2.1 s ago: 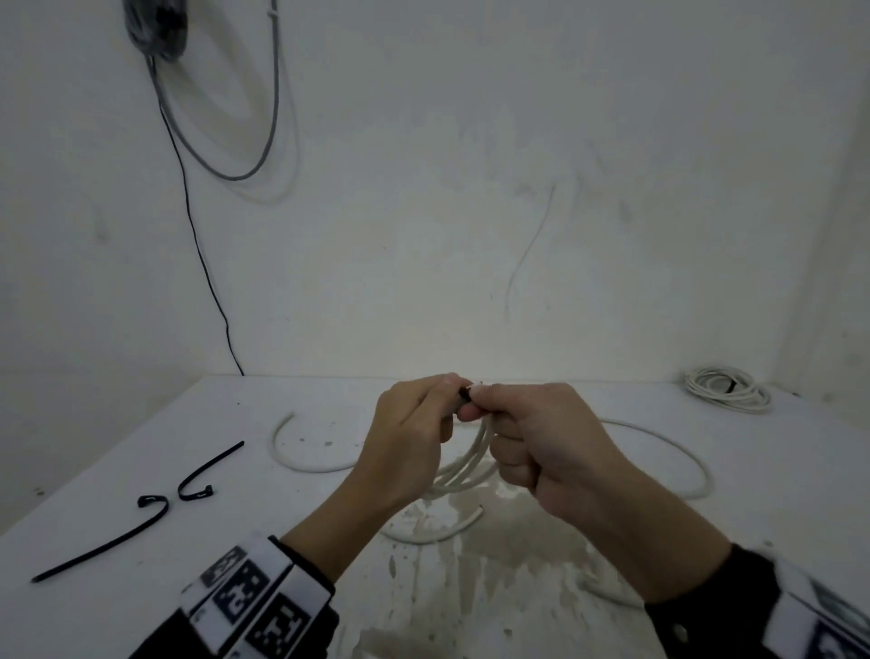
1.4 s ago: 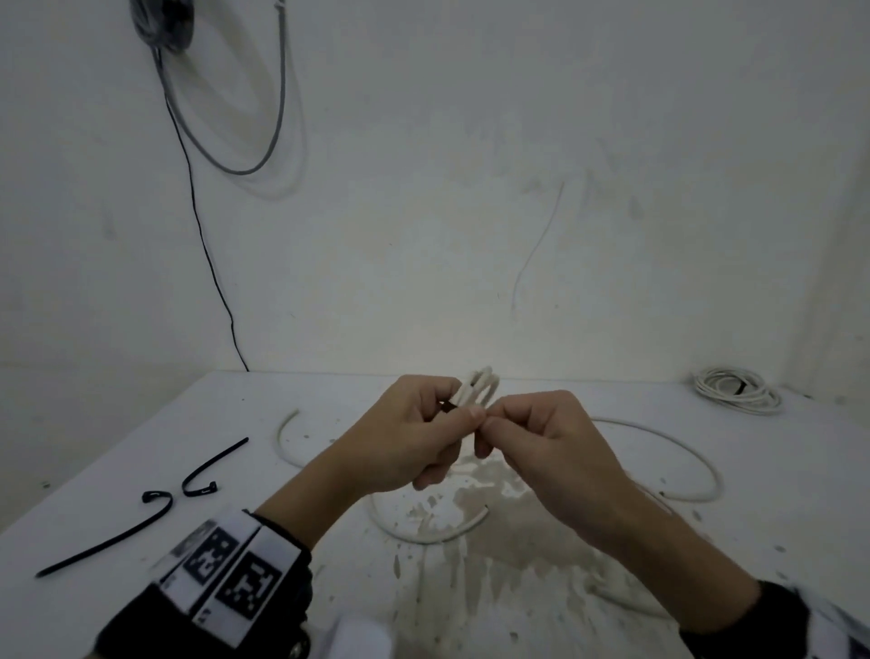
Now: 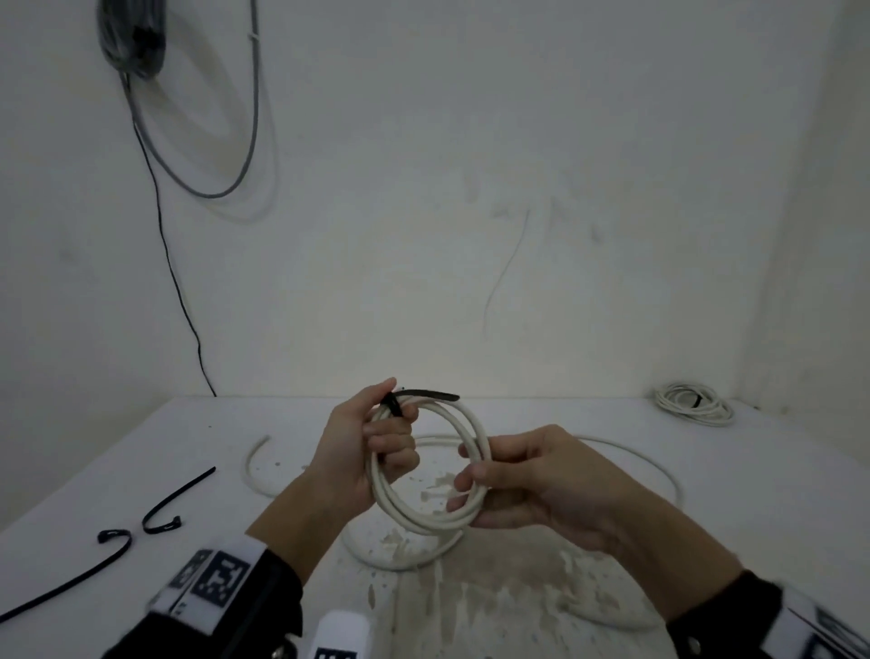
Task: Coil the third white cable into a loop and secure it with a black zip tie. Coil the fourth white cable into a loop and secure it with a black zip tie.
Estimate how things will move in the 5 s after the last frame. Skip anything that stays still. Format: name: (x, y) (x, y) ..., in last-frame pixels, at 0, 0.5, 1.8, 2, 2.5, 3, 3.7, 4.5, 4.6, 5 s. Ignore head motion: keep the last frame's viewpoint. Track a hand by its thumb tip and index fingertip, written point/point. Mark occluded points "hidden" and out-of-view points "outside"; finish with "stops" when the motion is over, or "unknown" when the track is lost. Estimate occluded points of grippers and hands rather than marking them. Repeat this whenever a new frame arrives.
white cable: (430, 463) hidden (683, 395) stops
black zip tie: (412, 395) hidden (681, 370) stops
white cable: (585, 439) (585, 439) (585, 439) (585, 439) (455, 428) (365, 336) (268, 408) (324, 359) (309, 352) (305, 350)

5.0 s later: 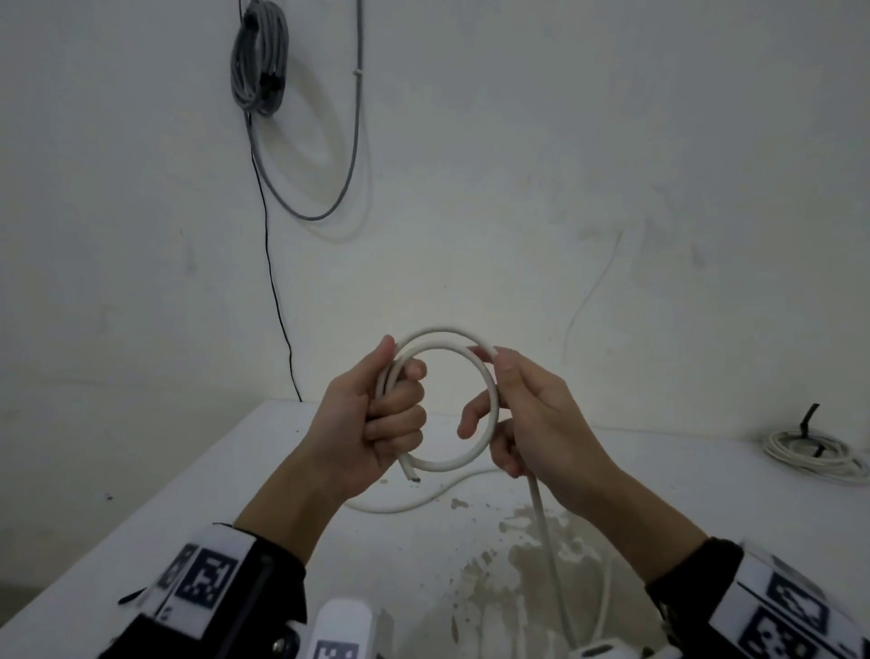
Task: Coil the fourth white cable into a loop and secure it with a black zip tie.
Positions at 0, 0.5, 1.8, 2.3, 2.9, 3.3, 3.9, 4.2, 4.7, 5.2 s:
white cable: (439, 398) (450, 408) (405, 374) (437, 454) (408, 390) (413, 380) (456, 419) (462, 448) (463, 547) (462, 555)
left hand: (391, 335)/(416, 375) (407, 342)/(441, 376) (420, 365)/(428, 404) (418, 374)/(389, 411) (350, 336)/(368, 358) (365, 332)/(394, 366) (415, 346)/(415, 407) (409, 354)/(433, 416) (429, 400)/(434, 490) (421, 385)/(448, 494)
right hand: (499, 350)/(457, 358) (500, 366)/(492, 405) (437, 431)/(440, 428) (482, 379)/(478, 395) (441, 444)/(439, 384) (437, 442)/(413, 417) (495, 402)/(467, 396) (526, 392)/(508, 446) (501, 446)/(472, 486) (470, 471)/(441, 430)

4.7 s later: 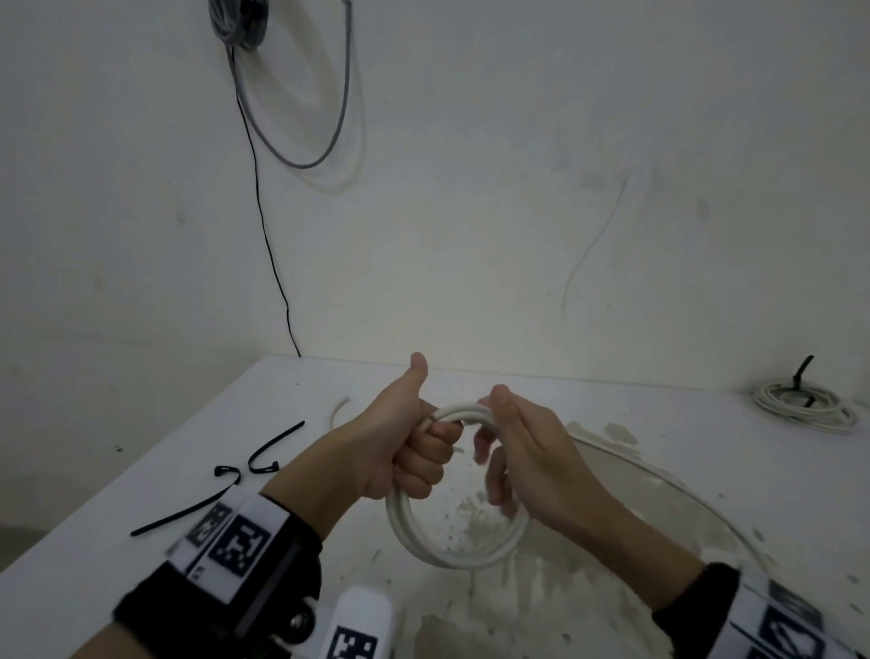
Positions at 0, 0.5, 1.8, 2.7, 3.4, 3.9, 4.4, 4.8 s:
white cable: (458, 486) (453, 494) (327, 588) (220, 560) (403, 527) (424, 520) (427, 529) (435, 522)
black zip tie: (268, 444) (268, 444) (268, 444) (266, 451) (411, 448) (417, 506) (420, 509) (455, 443)
left hand: (424, 343)/(427, 426) (415, 326)/(441, 429) (340, 500)/(317, 526) (236, 487)/(207, 522) (415, 459)/(405, 483) (440, 448)/(422, 473) (438, 445)/(419, 482) (439, 439)/(424, 479)
right hand: (494, 385)/(465, 425) (462, 407)/(435, 369) (348, 515)/(360, 525) (291, 466)/(294, 476) (413, 428)/(407, 418) (444, 425)/(439, 441) (444, 474)/(432, 481) (439, 455)/(431, 460)

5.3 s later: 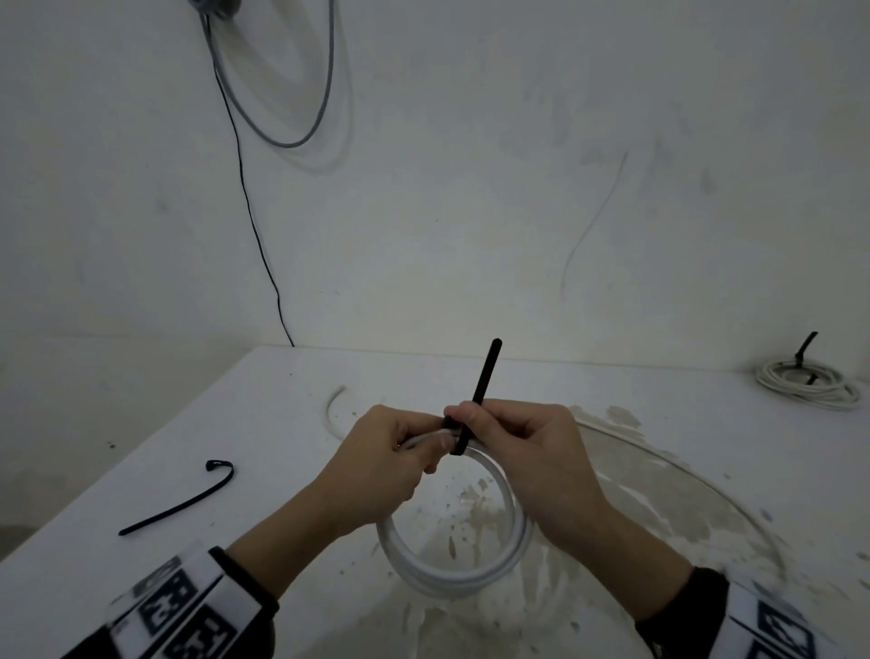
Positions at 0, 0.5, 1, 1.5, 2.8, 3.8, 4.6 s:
white cable: (454, 516) (446, 488) (467, 503) (466, 503) (447, 506) (473, 554) (473, 547)
black zip tie: (474, 405) (459, 445) (471, 447) (476, 440) (478, 439) (515, 469) (519, 435)
left hand: (448, 432)/(455, 463) (429, 421)/(437, 438) (453, 418)/(459, 439) (462, 405)/(465, 436) (474, 436)/(466, 459) (512, 479)/(509, 478) (510, 455)/(502, 471)
right hand: (462, 408)/(448, 417) (466, 390)/(470, 402) (456, 404)/(469, 422) (469, 397)/(478, 418) (480, 463)/(473, 406) (506, 409)/(513, 425) (516, 357)/(526, 374)

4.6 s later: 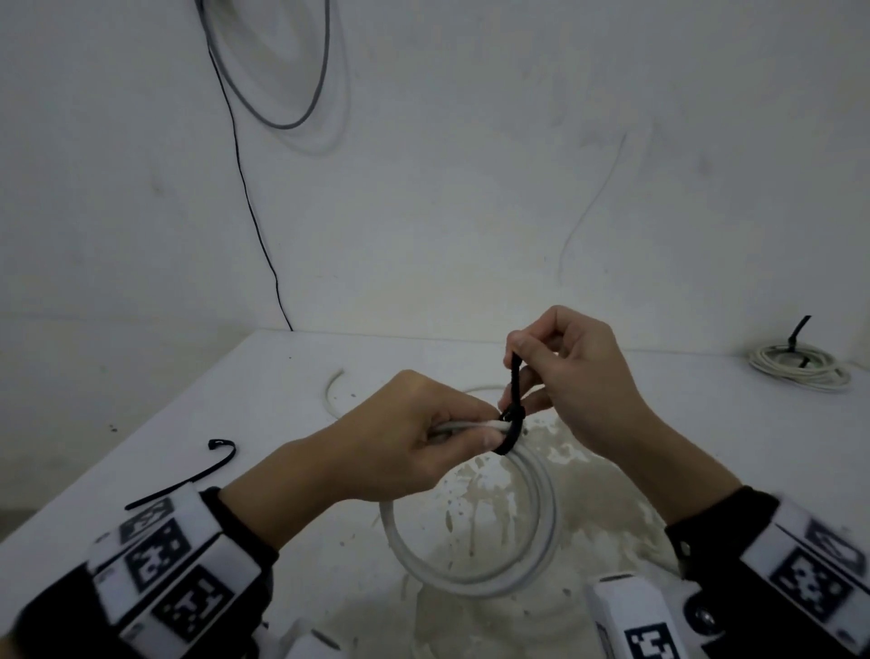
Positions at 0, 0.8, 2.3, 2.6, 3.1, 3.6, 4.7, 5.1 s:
white cable: (469, 514) (455, 495) (441, 502) (448, 527) (463, 585) (464, 535) hidden hidden
black zip tie: (514, 408) (504, 446) (529, 448) (533, 453) (515, 492) (500, 425) hidden hidden
left hand: (505, 427)/(497, 443) (502, 434)/(504, 438) (503, 453)/(492, 464) (531, 470)/(505, 494) (539, 476)/(522, 514) (497, 415)/(509, 454) unknown
right hand: (512, 334)/(521, 351) (511, 428)/(551, 463) (496, 449)/(516, 476) (514, 448)/(535, 476) (526, 457)/(557, 486) (512, 382)/(495, 362) unknown

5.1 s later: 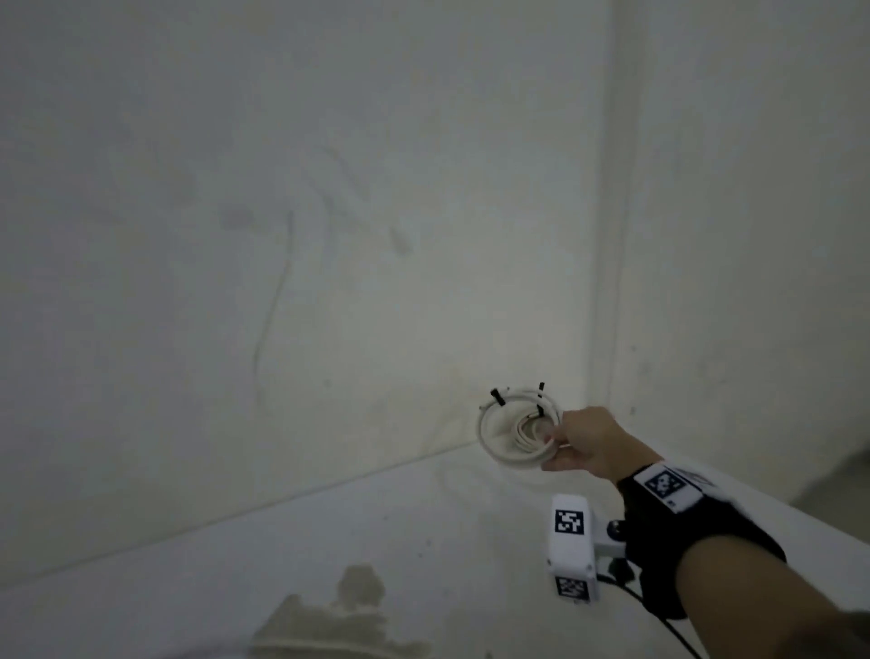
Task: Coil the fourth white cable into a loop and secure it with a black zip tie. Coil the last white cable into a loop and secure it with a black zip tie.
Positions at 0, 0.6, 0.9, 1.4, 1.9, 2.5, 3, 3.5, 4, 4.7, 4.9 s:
white cable: (313, 647) (313, 647) (313, 647) (313, 647) outside hidden hidden hidden hidden hidden hidden

